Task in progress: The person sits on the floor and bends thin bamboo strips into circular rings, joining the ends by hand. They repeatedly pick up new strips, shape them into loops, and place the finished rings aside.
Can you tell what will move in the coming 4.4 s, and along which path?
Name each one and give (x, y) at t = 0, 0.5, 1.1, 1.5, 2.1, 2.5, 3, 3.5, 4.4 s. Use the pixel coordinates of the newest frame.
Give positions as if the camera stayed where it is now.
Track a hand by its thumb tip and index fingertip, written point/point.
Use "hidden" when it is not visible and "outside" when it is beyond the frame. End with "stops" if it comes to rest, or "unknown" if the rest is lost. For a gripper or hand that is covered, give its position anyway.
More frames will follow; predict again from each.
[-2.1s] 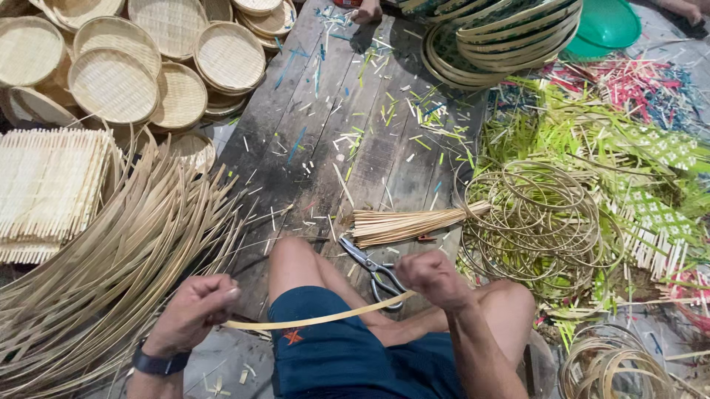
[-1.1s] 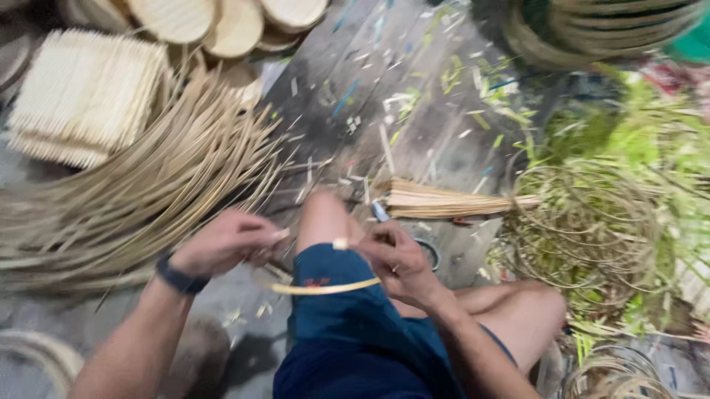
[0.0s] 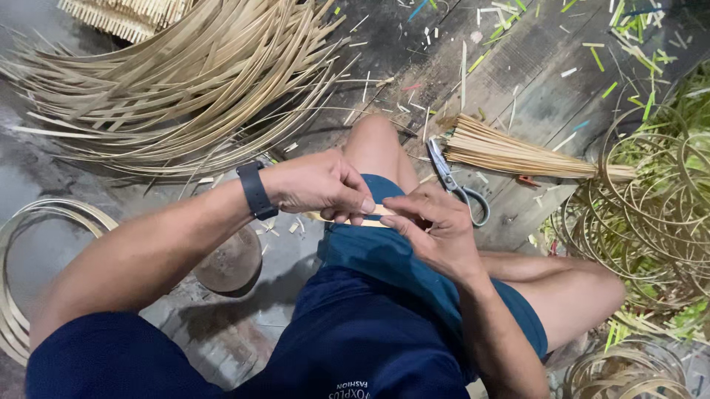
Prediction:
flat bamboo strip: (364, 219) (378, 213) (390, 215) (380, 216) (355, 173) (357, 174) (385, 154) (411, 131) (422, 148)
thin bamboo tying strip: hidden hidden hidden hidden hidden (478, 174) (451, 194) (408, 192) (402, 209)
left hand: (369, 209)/(367, 216) (371, 214)/(374, 223) (364, 212)/(362, 229) (336, 216)/(342, 231) (298, 190)/(312, 197) (307, 189)/(321, 196) (344, 171)/(356, 178) (381, 171)/(391, 175) (390, 184)/(395, 194)
right hand: (387, 220)/(389, 203) (385, 220)/(384, 205) (392, 221)/(408, 201) (396, 212)/(407, 210) (470, 173)/(474, 168) (476, 178)/(478, 175) (443, 194)/(441, 187) (416, 199)/(416, 195) (412, 185)/(411, 183)

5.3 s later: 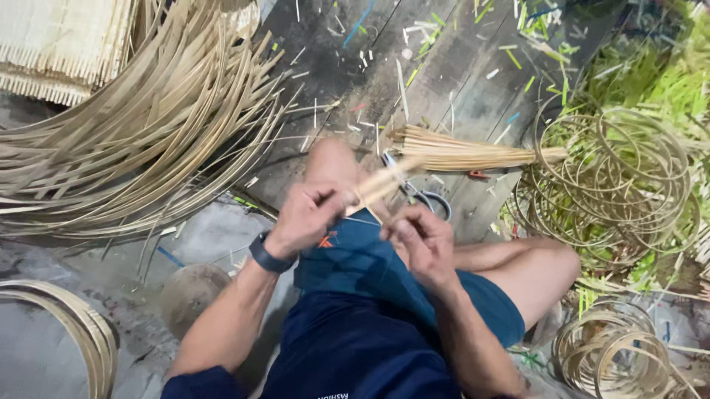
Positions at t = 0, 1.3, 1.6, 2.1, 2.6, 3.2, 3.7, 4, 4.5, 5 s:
flat bamboo strip: (383, 183) (461, 229) (406, 175) (471, 256) (385, 160) (366, 196) (339, 225) (362, 242) (365, 165) (376, 169)
thin bamboo tying strip: (372, 215) (400, 217) (358, 211) (392, 164) (359, 165) (366, 177) (372, 192) (354, 171) (285, 136) (351, 197)
left hand: (354, 197)/(358, 205) (398, 239)/(393, 249) (366, 211)/(377, 204) (405, 259)/(403, 264) (353, 184)/(353, 167) (328, 199)/(334, 202) (362, 193)/(363, 197) (365, 185)/(359, 199) (302, 129)/(297, 126) (343, 163)/(346, 153)
right hand: (392, 211)/(386, 215) (396, 183)/(385, 186) (384, 219)/(383, 206) (380, 201)/(376, 206) (368, 197)/(363, 192) (341, 214)/(338, 197) (385, 188)/(389, 187) (379, 188)/(384, 184) (432, 169)/(424, 165) (348, 205)/(363, 224)

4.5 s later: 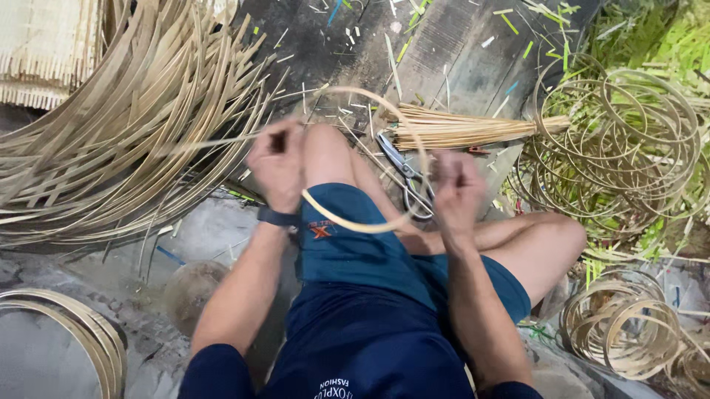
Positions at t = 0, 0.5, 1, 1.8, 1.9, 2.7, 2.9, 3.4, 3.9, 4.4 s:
flat bamboo strip: (364, 161) (373, 164) (376, 146) (406, 241) (403, 246) (519, 194) (658, 127) stops
thin bamboo tying strip: (283, 135) (351, 194) (361, 216) (357, 184) (359, 188) hidden hidden hidden hidden hidden
long flat bamboo strip: hidden hidden hidden hidden hidden hidden hidden (261, 137) (466, 209) (358, 212)
left hand: (299, 127)/(294, 125) (341, 160)/(343, 150) (357, 172)/(356, 146) (370, 177)/(379, 179) (370, 177)/(381, 184) (279, 154)/(273, 146) (234, 155)/(228, 139) (269, 142)/(269, 133) (258, 210)/(257, 212) (215, 130)/(235, 131)
right hand: (433, 161)/(425, 157) (349, 201)/(365, 220) (357, 266)/(383, 271) (401, 185)/(399, 166) (392, 189)/(389, 176) (558, 167)/(557, 183) (603, 181)/(589, 201) (463, 182)/(461, 168) (609, 214)/(662, 220) (478, 160)/(489, 135)

